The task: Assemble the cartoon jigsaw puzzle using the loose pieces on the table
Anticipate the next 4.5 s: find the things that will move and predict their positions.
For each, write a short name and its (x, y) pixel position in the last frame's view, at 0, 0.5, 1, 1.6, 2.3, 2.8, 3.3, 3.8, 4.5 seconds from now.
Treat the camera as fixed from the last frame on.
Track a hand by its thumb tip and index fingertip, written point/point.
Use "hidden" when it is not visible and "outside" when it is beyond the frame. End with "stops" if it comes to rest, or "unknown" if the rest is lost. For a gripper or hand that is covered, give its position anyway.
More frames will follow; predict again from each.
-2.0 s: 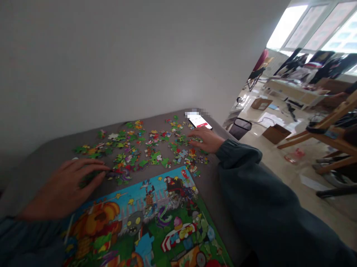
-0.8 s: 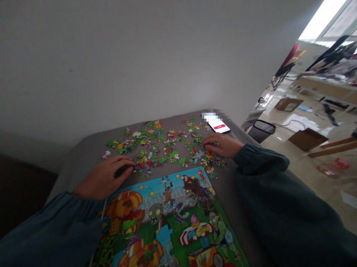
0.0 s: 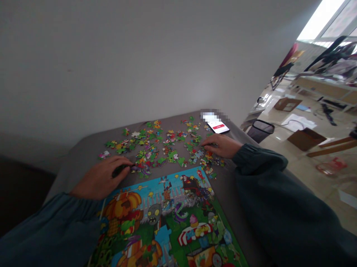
right hand: (205, 147)/(200, 148) (204, 147)/(200, 148) (203, 146)/(199, 148) (202, 149)/(197, 152) (215, 130)/(205, 124) (225, 126)/(215, 121) (221, 130)/(210, 128) (215, 133)/(207, 132) (212, 135)/(206, 134)

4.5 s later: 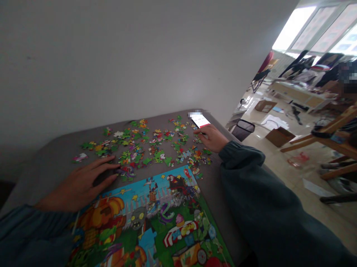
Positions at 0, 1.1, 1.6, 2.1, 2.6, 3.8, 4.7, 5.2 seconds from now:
right hand: (198, 135)/(193, 134) (196, 140)/(191, 139) stops

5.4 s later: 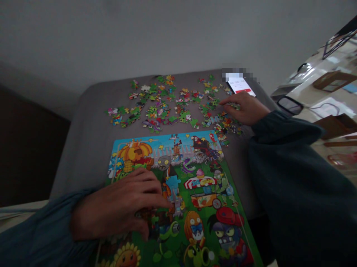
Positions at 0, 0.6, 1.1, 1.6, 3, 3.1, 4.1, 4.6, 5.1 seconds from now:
green puzzle piece: hidden hidden hidden hidden hidden hidden (121, 112) (95, 86) (105, 90)
left hand: (149, 237)/(170, 212) (153, 213)/(169, 195) (155, 217)/(164, 189) (153, 139)/(155, 133) (132, 117)/(130, 115) (132, 117)/(129, 115) (128, 114)/(123, 108) (97, 90)/(88, 81) (106, 94)/(99, 85)

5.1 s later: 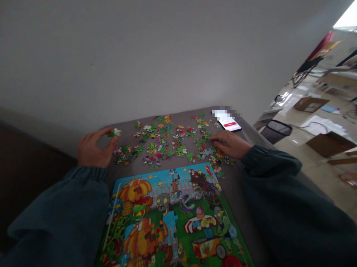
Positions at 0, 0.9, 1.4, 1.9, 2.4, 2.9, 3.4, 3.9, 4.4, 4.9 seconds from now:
blue and yellow puzzle piece: (118, 160) (122, 161) (130, 185) (130, 189) (120, 251) outside stops
left hand: (116, 136)/(111, 129) (124, 165)/(117, 167) (117, 177)/(117, 178) (134, 196)/(133, 185) (109, 264)/(119, 260) outside outside outside outside outside

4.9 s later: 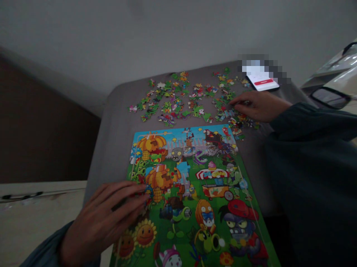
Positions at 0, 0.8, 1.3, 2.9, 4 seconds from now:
assembled pumpkin puzzle section: (166, 179) (166, 179) (166, 179) (183, 184) (186, 178)
blue and yellow puzzle piece: (149, 192) (150, 193) (150, 193) (170, 196) hidden
left hand: (135, 205)/(147, 196) (136, 194)/(137, 179) unknown
right hand: (236, 107)/(229, 106) (235, 107)/(228, 107) (234, 107)/(226, 108) (210, 187)/(195, 181) (211, 191)/(183, 171)

